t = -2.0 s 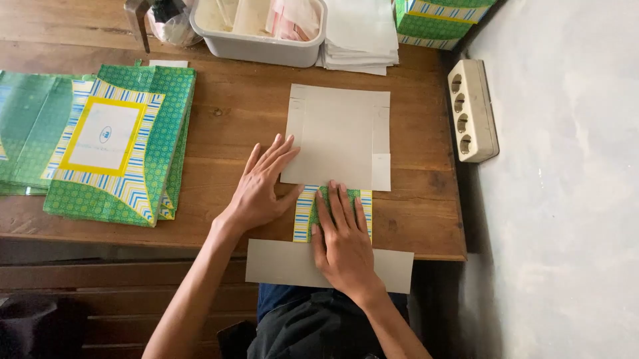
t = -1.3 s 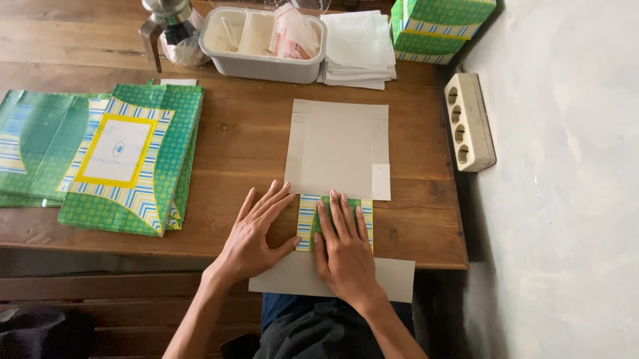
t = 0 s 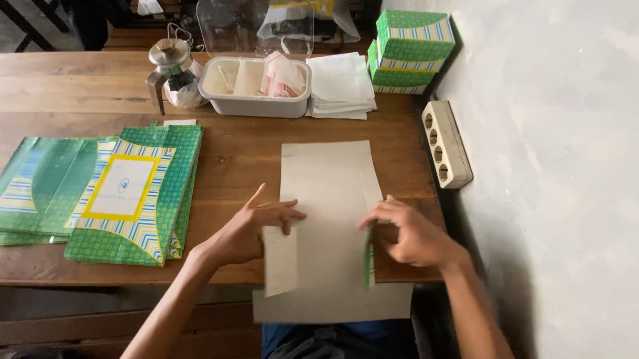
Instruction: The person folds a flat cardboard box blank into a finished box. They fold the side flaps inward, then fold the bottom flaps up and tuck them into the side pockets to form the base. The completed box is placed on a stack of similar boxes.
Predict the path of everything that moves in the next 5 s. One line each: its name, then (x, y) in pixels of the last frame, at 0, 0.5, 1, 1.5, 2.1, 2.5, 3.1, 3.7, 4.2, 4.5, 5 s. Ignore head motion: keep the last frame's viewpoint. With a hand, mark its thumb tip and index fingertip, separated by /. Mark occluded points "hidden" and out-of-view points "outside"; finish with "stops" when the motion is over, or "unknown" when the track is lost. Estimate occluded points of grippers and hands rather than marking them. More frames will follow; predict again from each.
green patterned cardboard box blank: (329, 231) (343, 170) (328, 226) (332, 234) stops
left hand: (267, 244)/(282, 235) (274, 218)/(271, 207) (288, 206)/(252, 164) (356, 223)/(359, 199) (320, 201)/(330, 166) (347, 209)/(347, 182) (347, 208)/(345, 181) (345, 209)/(344, 182) (345, 209)/(344, 182) (344, 210)/(344, 183) (343, 208)/(339, 180)
right hand: (377, 248)/(361, 232) (416, 196)/(417, 184) (360, 203)/(374, 213) (374, 193)/(382, 202) (351, 214)/(347, 192) (349, 228)/(351, 200) (354, 209)/(352, 188) (352, 211)/(354, 190) (350, 213)/(356, 194) (347, 190)/(352, 174) (343, 232)/(351, 203)

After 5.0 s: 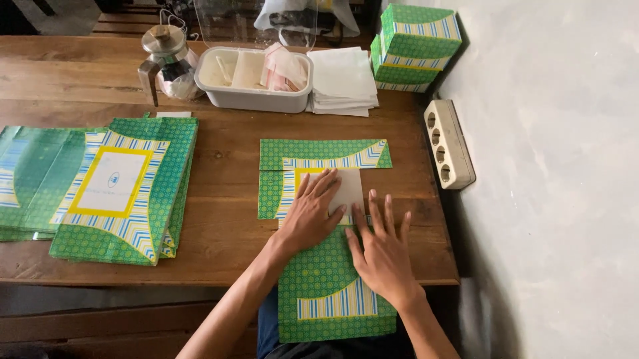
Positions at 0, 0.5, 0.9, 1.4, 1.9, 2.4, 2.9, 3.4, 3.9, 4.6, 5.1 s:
left hand: (345, 208)/(340, 179) (332, 212)/(335, 189) (296, 204)/(254, 179) (293, 212)/(254, 185) (275, 176)/(261, 163) (287, 188)/(271, 150) (271, 172)/(257, 156) (309, 212)/(293, 174) (336, 225)/(328, 188) (318, 235)/(306, 205) (319, 225)/(304, 196)
right hand: (345, 233)/(353, 204) (334, 188)/(344, 171) (324, 194)/(342, 169) (299, 207)/(298, 182) (298, 208)/(299, 182) (304, 209)/(298, 183) (302, 210)/(291, 185) (304, 214)/(293, 191) (338, 182)/(331, 158) (317, 202)/(314, 178) (313, 205)/(312, 182)

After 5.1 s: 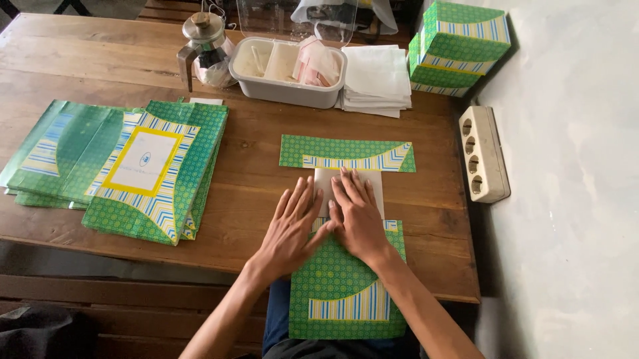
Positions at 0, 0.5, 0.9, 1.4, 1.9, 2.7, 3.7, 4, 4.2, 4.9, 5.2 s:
green patterned cardboard box blank: (346, 234) (346, 234) (347, 234) (348, 235) (347, 234) (349, 235) (350, 238) (355, 233) (349, 228) (266, 151) (259, 99)
left hand: (336, 226)/(323, 194) (332, 187)/(325, 163) (334, 216)/(326, 186) (333, 224)/(326, 196) (330, 193)/(329, 165) (332, 231)/(325, 196) (339, 231)/(321, 173) (311, 189)/(309, 204) (306, 182)/(311, 205) (203, 117)/(200, 114) (215, 149)/(214, 145)
right hand: (331, 205)/(333, 181) (329, 204)/(333, 181) (333, 204)/(336, 181) (334, 205)/(335, 182) (334, 204)/(334, 181) (333, 205)/(336, 182) (347, 218)/(364, 177) (366, 204)/(373, 170) (417, 207)/(418, 181) (403, 171)/(404, 151) (414, 195)/(409, 177)

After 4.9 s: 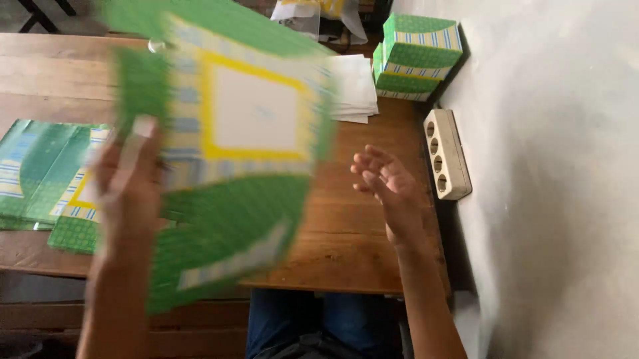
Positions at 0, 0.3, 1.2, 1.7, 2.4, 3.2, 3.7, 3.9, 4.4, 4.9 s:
green patterned cardboard box blank: (230, 160) (218, 110) (305, 221) (304, 219) (287, 218) stops
left hand: (163, 129)/(160, 126) (176, 160)/(175, 156) (348, 274)/(346, 206) (355, 274)/(360, 209) (343, 272)/(356, 210) (315, 222)/(337, 179) (350, 249)/(343, 192) (354, 248)/(343, 192) (352, 253)/(344, 196) (355, 253)/(343, 196)
right hand: (367, 172)/(368, 153) (382, 196)/(377, 178) (391, 218)/(388, 200) (394, 200)/(387, 195) (323, 221)/(346, 195) (323, 228)/(340, 203) (342, 252)/(352, 221) (352, 267)/(359, 233) (353, 221)/(352, 198) (354, 225)/(357, 198)

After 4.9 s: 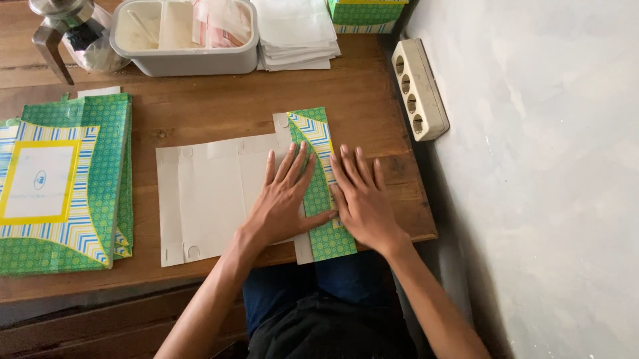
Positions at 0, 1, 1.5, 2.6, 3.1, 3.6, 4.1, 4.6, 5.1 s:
green patterned cardboard box blank: (255, 194) (255, 194) (252, 195) (255, 194) (261, 198) (299, 201) (252, 148) (272, 184) (271, 182)
left hand: (337, 216)/(315, 157) (337, 216)/(315, 157) (336, 215)/(315, 158) (266, 269)/(248, 205) (218, 282)/(205, 240) (202, 274)/(215, 256) (95, 135)/(79, 116) (187, 141)/(178, 129) (327, 187)/(330, 166)
right hand: (332, 187)/(330, 157) (326, 166)/(322, 143) (343, 226)/(333, 198) (327, 182)/(289, 186) (347, 171)/(340, 173) (390, 159)/(388, 151) (402, 136)/(409, 125) (360, 155)/(363, 152) (357, 154)/(363, 150)

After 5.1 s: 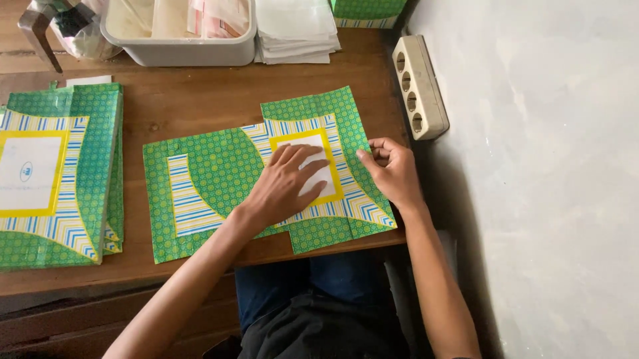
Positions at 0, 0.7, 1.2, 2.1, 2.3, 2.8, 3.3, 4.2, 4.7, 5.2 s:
green patterned cardboard box blank: (268, 179) (262, 184) (248, 184) stops
left hand: (325, 185)/(328, 164) (323, 182)/(329, 163) (314, 192)/(312, 176) (319, 188)/(315, 147) stops
right hand: (356, 152)/(362, 148) (337, 163)/(326, 148) (306, 191)/(305, 160) (352, 201)/(352, 175) (341, 196)/(357, 162) (322, 161)/(348, 129) (316, 132)/(344, 105) (327, 180)/(351, 148) (316, 126)/(342, 101) (327, 181)/(350, 150)

